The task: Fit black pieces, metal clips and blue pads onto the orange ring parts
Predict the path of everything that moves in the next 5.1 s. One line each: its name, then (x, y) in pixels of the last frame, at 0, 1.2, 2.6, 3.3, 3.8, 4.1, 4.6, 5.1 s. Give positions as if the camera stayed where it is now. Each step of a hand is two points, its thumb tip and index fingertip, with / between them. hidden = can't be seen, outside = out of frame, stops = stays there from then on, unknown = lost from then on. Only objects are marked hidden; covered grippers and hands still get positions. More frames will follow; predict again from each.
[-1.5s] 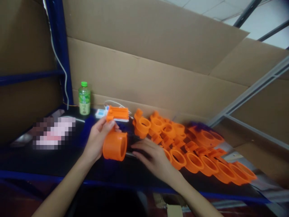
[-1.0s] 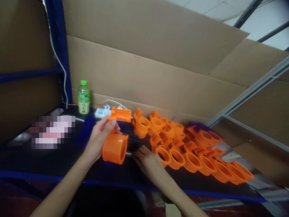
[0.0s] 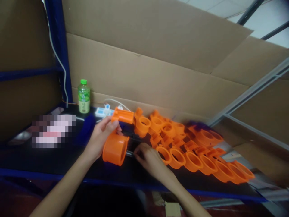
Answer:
orange ring part: (116, 140) (122, 147) (123, 153) (114, 139) (114, 140) (117, 144) (117, 147) (118, 148)
silver metal clip: (132, 154) (150, 130) (136, 126) (122, 110) (122, 111) hidden hidden hidden
black plastic piece: hidden hidden hidden hidden (137, 137) (132, 123) (130, 125) (128, 124)
left hand: (117, 121)/(119, 123) (126, 131)/(128, 125) (131, 138)/(130, 131) (116, 121)/(117, 120) (117, 121)/(116, 117) (124, 127)/(121, 118) (126, 130)/(123, 121) (126, 130)/(123, 120)
right hand: (137, 153)/(136, 154) (155, 130)/(157, 137) (141, 125)/(144, 131) (132, 145)/(129, 141) (136, 137)/(135, 134) (137, 126)/(137, 122) (132, 126)/(133, 123) (130, 126)/(131, 122)

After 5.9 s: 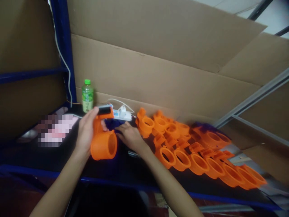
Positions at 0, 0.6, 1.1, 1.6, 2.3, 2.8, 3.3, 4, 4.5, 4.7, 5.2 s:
orange ring part: (103, 136) (108, 139) (112, 145) (112, 147) (115, 146) (114, 147) (115, 147) (117, 143) (110, 134) (110, 136) (113, 137)
silver metal clip: (104, 106) (109, 109) hidden hidden hidden hidden hidden hidden hidden hidden hidden
black plastic piece: (104, 111) (111, 113) (116, 118) (117, 120) (117, 119) (117, 121) (117, 121) hidden hidden hidden hidden
small blue plastic cover: hidden hidden (123, 119) (125, 121) (121, 123) (122, 124) (119, 124) (116, 118) (100, 112) (104, 114) (107, 115)
left hand: (99, 107)/(102, 114) (106, 110)/(108, 115) (114, 114)/(116, 116) (115, 115)/(118, 119) (115, 115)/(115, 118) (114, 115)/(116, 122) (115, 116)/(114, 122) (114, 114)/(115, 114) (98, 107)/(105, 107) (102, 109)/(108, 107) (105, 110)/(110, 107)
right hand: (118, 133)/(115, 128) (121, 122)/(120, 123) (126, 123)/(126, 120) (127, 126)/(127, 123) (125, 127)/(122, 121) (126, 129)/(121, 121) (123, 132)/(119, 121) (123, 130)/(115, 120) unknown

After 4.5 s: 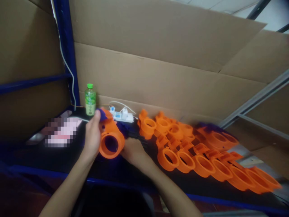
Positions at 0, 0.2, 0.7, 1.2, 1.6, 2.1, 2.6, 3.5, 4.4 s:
orange ring part: (111, 136) (112, 137) (114, 139) (122, 144) (123, 145) (124, 142) (123, 142) (122, 142) (122, 146)
small blue plastic cover: (102, 115) (105, 117) (108, 118) (118, 122) (116, 122) (115, 122) (116, 122) (116, 124) (122, 132)
translucent blue pad: hidden hidden (130, 129) (127, 125) (127, 126) (128, 127) (128, 128) (129, 131) (134, 143)
left hand: (99, 110)/(107, 110) (103, 111)/(109, 110) (107, 112)/(111, 110) (118, 119)/(115, 111) (119, 119)/(115, 110) (117, 119)/(114, 110) (118, 120)/(114, 111) (124, 125)/(114, 111) (130, 135)/(124, 114)

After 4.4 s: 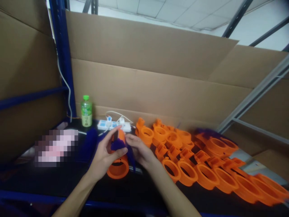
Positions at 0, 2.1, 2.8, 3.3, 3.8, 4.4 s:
orange ring part: (185, 138) (197, 148) (188, 124) (112, 148) (111, 152) (115, 154)
silver metal clip: hidden hidden hidden hidden (132, 169) (135, 159)
left hand: (126, 148)/(120, 125) (119, 135)/(120, 131) (120, 136)/(123, 134) (109, 130)/(113, 126) (106, 128)/(112, 128) (115, 131)/(116, 131)
right hand: (125, 138)/(122, 139) (194, 138)/(197, 142) (190, 129)/(189, 127) (125, 158)/(123, 156) (138, 170)/(137, 170) (138, 159)/(139, 159)

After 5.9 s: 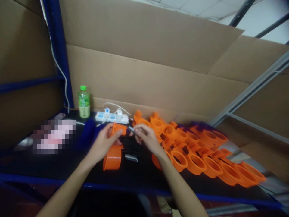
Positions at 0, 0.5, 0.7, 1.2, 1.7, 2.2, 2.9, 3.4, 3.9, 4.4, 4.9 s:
orange ring part: (113, 151) (113, 152) (113, 153) (112, 154) (111, 155) (112, 156) (114, 156) (114, 157) (114, 156) (115, 155) (117, 156)

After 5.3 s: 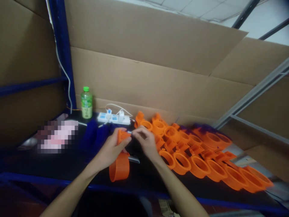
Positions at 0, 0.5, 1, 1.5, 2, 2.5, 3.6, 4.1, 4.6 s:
orange ring part: (120, 159) (114, 162) (111, 163) (112, 163) (114, 164) (116, 166) (113, 157) stops
silver metal clip: (130, 133) (133, 133) (133, 138) (131, 137) (128, 135) (126, 135) (119, 126) stops
left hand: (130, 138)/(127, 130) (126, 133)/(127, 131) (127, 133)/(128, 135) (127, 134)/(128, 137) (127, 135)/(128, 137) (128, 135)/(128, 139) (117, 124)/(119, 130) stops
right hand: (133, 132)/(133, 135) (141, 135)/(133, 134) (140, 141)/(130, 136) (136, 140)/(129, 136) (132, 138)/(131, 138) (131, 137)/(132, 138) (128, 145)/(127, 142) stops

